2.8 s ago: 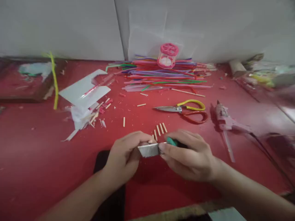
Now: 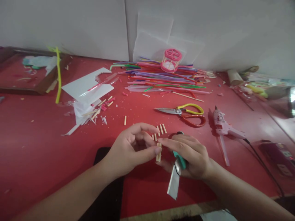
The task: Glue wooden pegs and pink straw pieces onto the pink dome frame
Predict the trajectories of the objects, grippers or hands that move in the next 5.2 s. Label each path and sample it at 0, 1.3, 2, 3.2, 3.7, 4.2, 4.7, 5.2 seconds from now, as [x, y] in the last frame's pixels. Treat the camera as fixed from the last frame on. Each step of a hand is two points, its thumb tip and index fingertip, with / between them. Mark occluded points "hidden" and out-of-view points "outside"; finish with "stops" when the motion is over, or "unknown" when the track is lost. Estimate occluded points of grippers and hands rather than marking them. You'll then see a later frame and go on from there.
utility knife with teal and black handle: [179, 162] [175, 137] [171, 147] [170, 150] stops
short wooden peg: [160, 153] [147, 126] [158, 142] [157, 144] [157, 145] stops
short wooden peg: [158, 153] [145, 125] hidden hidden hidden hidden hidden hidden
left hand: [161, 148]/[158, 134] [149, 127]/[148, 128] [150, 143]/[158, 145] [145, 145]/[157, 146] [146, 144]/[157, 147] [146, 144]/[156, 147] stops
right hand: [160, 160]/[158, 142] [171, 143]/[171, 126] [164, 156]/[169, 145] [161, 158]/[168, 148] stops

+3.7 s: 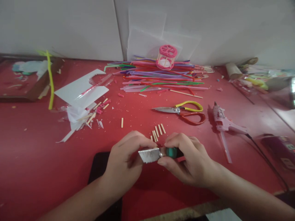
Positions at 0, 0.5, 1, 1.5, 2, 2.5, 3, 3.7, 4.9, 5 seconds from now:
left hand: [144, 148]/[155, 151] [143, 147]/[153, 150] [143, 148]/[152, 150] [143, 148]/[153, 151] [142, 148]/[152, 153] [144, 146]/[152, 149] [145, 148]/[155, 151] [148, 146]/[156, 149] [166, 156]/[159, 148] [167, 161]/[160, 152]
right hand: [160, 160]/[166, 150] [160, 163]/[165, 151] [160, 160]/[166, 150] [160, 162]/[167, 152] [162, 151]/[170, 144] [161, 161]/[169, 150] [159, 162]/[167, 151] [159, 162]/[167, 154] [163, 169]/[161, 154] [162, 170]/[160, 152]

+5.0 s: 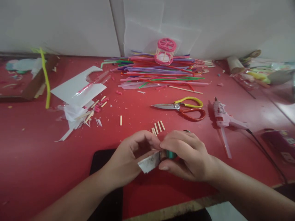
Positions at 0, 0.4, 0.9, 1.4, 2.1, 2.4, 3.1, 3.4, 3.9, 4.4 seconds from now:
utility knife with teal and black handle: [168, 154] [171, 148] [168, 147] [168, 148] [168, 149] [169, 151] stops
short wooden peg: hidden [153, 139] [156, 143] [156, 143] [156, 145] [156, 148] [154, 145] [155, 147] [156, 148] [156, 149]
left hand: [166, 158]/[159, 149] [154, 143]/[156, 143] [149, 146]/[158, 146] [150, 146]/[158, 145] [151, 146]/[157, 146] [153, 146]/[156, 149] [151, 144]/[155, 148] [150, 146]/[156, 150] [149, 147]/[157, 152] [149, 147]/[157, 155]
right hand: [161, 167]/[159, 149] [161, 159]/[163, 147] [159, 156]/[163, 148] [158, 157]/[163, 148] [158, 158]/[163, 150] [159, 162]/[163, 154] [156, 163]/[163, 157] [157, 161]/[163, 154] [159, 162]/[163, 154] [158, 163]/[163, 153]

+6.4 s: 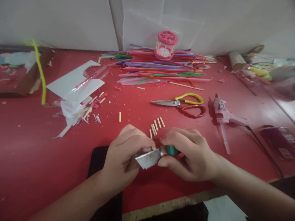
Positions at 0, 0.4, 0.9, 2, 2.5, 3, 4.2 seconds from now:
utility knife with teal and black handle: [169, 150] [196, 114] [181, 147] [180, 141] [181, 110] [181, 97] [187, 97]
long wooden stick: [186, 86] [186, 86] [186, 86] [186, 86] [186, 86] [186, 86] [159, 111]
short wooden peg: [154, 149] [151, 148] [151, 133] [150, 140] [151, 133] stops
short wooden peg: hidden [148, 148] [149, 133] [148, 136] [148, 132] [148, 133] hidden
left hand: [148, 147]/[151, 159] [143, 142]/[154, 154] [151, 136]/[155, 136] [154, 134]/[147, 125] [151, 136]/[150, 125] [149, 136]/[151, 126] [138, 120]/[139, 120]
right hand: [158, 162]/[166, 153] [184, 114]/[187, 117] [162, 142]/[161, 134] [164, 141]/[162, 123] [178, 113]/[176, 106] [181, 98]/[175, 94] [158, 121]/[157, 127]

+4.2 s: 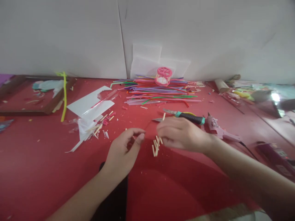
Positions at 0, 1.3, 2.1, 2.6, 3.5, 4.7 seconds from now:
long wooden stick: [162, 128] [148, 134] [147, 131] stops
left hand: [144, 135]/[145, 135] [155, 145]/[146, 134] [153, 142]/[146, 134] [154, 143]/[148, 137] [158, 146]/[150, 146] [161, 155]/[151, 144]
right hand: [161, 136]/[160, 141] [156, 163]/[153, 149] [153, 162]/[152, 147] [155, 163]/[153, 148] [154, 160]/[153, 148] [157, 160]/[154, 147]

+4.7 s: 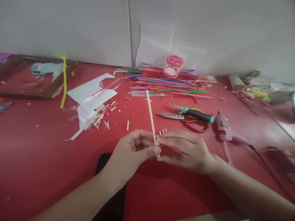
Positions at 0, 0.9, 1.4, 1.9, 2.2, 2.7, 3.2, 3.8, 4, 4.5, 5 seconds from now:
utility knife with teal and black handle: [193, 113] [193, 113] [190, 108] [187, 104] stops
scissors with yellow and red handles: [183, 117] [183, 117] [183, 117] [190, 124] [194, 129] [212, 150] [207, 154] [206, 156] [203, 155] [215, 120] [206, 126]
long wooden stick: [153, 125] [151, 124] [150, 124] [150, 123] [154, 124] [157, 129] [160, 133] [160, 134] [160, 132] [197, 71] [198, 84]
short wooden peg: [159, 151] [158, 149] [158, 148] [158, 148] [159, 150] [161, 154] [163, 160] [162, 161] [160, 158] [154, 149] [150, 142]
left hand: [165, 153]/[155, 140] [163, 147]/[151, 133] [161, 145]/[148, 135] [161, 146]/[145, 140] [162, 149]/[146, 143] [166, 154]/[147, 147] [168, 158]/[151, 148] [167, 159]/[151, 147] [166, 156]/[150, 147] [149, 142]/[148, 139] [129, 124]/[127, 127]
right hand: [160, 157]/[158, 144] [164, 156]/[161, 138] [198, 110]/[191, 109] unknown

